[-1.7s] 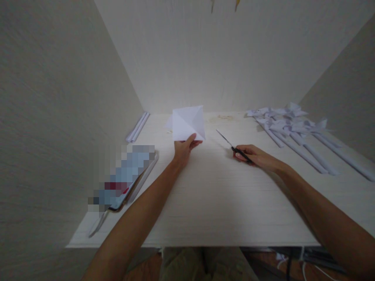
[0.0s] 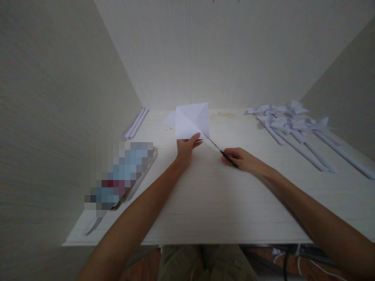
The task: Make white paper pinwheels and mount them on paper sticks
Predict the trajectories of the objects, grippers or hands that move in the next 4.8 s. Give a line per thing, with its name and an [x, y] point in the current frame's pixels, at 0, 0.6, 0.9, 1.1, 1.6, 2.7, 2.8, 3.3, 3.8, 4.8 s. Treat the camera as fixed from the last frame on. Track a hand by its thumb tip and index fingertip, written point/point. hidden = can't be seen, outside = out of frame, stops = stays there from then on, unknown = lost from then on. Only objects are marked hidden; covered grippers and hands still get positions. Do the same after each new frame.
creased white paper square: [192, 122] [193, 122] [193, 122] [193, 122] [193, 122] [194, 122] [194, 123] [199, 124] [200, 125] [204, 126]
left hand: [200, 134]/[196, 132] [200, 134]/[196, 132] [200, 134]/[196, 131] [200, 134]/[196, 131] [201, 135]/[196, 132] [201, 135]/[197, 134] [201, 135]/[197, 134] [206, 138]/[202, 133] [207, 138]/[202, 133] [209, 139]/[205, 133]

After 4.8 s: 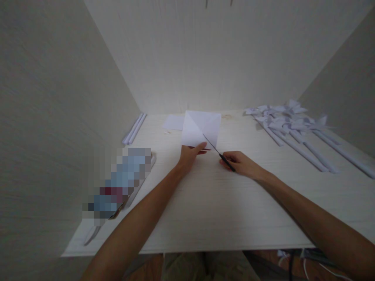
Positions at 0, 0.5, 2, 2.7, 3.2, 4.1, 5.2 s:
creased white paper square: [202, 130] [202, 130] [206, 128] [225, 147] [190, 123] stops
black-handled scissors: [220, 155] [221, 156] [225, 153] [232, 168] [222, 153] [221, 155] [220, 155]
left hand: [207, 143]/[203, 137] [208, 144]/[205, 141] [197, 139]/[194, 140] [214, 155]/[211, 156] [193, 135]/[191, 135] [196, 136]/[194, 137] [195, 136]/[193, 136]

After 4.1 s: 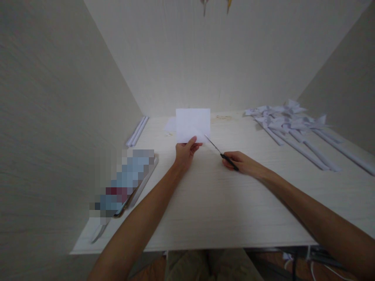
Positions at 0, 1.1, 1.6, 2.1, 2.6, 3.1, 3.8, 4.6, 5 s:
creased white paper square: [193, 126] [193, 125] [192, 124] [193, 125] [193, 125] [194, 125] [199, 127] stops
left hand: [197, 137]/[196, 138] [197, 137]/[195, 137] [197, 137]/[195, 137] [197, 137]/[196, 137] [197, 137]/[196, 138] [197, 137]/[196, 139] [201, 139]/[199, 140] stops

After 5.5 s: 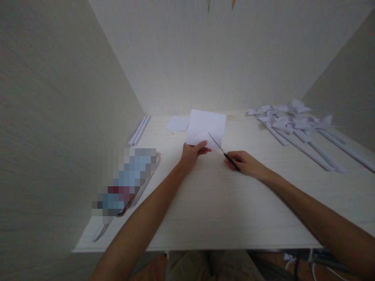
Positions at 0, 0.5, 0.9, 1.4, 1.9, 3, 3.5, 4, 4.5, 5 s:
creased white paper square: [206, 129] [206, 130] [207, 130] [203, 134] [206, 132] [205, 132] [198, 128] [191, 127] [200, 128] [205, 132]
black-handled scissors: [224, 154] [224, 153] [224, 153] [224, 156] [227, 156] [228, 156] [227, 155] [225, 154] [223, 154] [229, 146]
left hand: [209, 141]/[205, 142] [208, 142]/[206, 142] [208, 142]/[206, 142] [196, 135]/[194, 136] [200, 138]/[200, 137] [203, 140]/[202, 138] [198, 136]/[196, 136] [190, 132]/[190, 135] [197, 134]/[196, 140] [214, 145]/[210, 150]
right hand: [222, 161]/[233, 166] [222, 160]/[233, 166] [222, 160]/[232, 166] [223, 163]/[234, 167] [227, 160]/[236, 167] [226, 160]/[237, 167] [227, 160]/[235, 167] [223, 163]/[232, 165] [222, 164]/[230, 166] [226, 152]/[233, 161]

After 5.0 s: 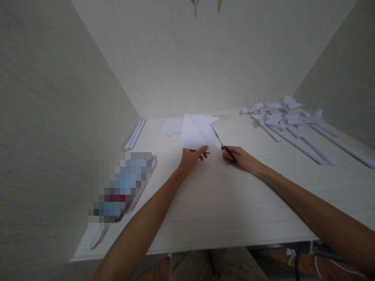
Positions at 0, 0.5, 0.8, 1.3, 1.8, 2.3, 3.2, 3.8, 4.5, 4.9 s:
creased white paper square: [199, 133] [184, 129] [185, 128] [185, 128] [186, 128] stops
black-handled scissors: [223, 146] [219, 155] stops
left hand: [208, 146]/[206, 150] [196, 139]/[196, 141] [197, 138]/[197, 142] [197, 138]/[198, 141] [198, 139]/[199, 142] [199, 139]/[200, 142] stops
right hand: [220, 151]/[228, 160] [218, 161]/[229, 166] [218, 163]/[228, 166] stops

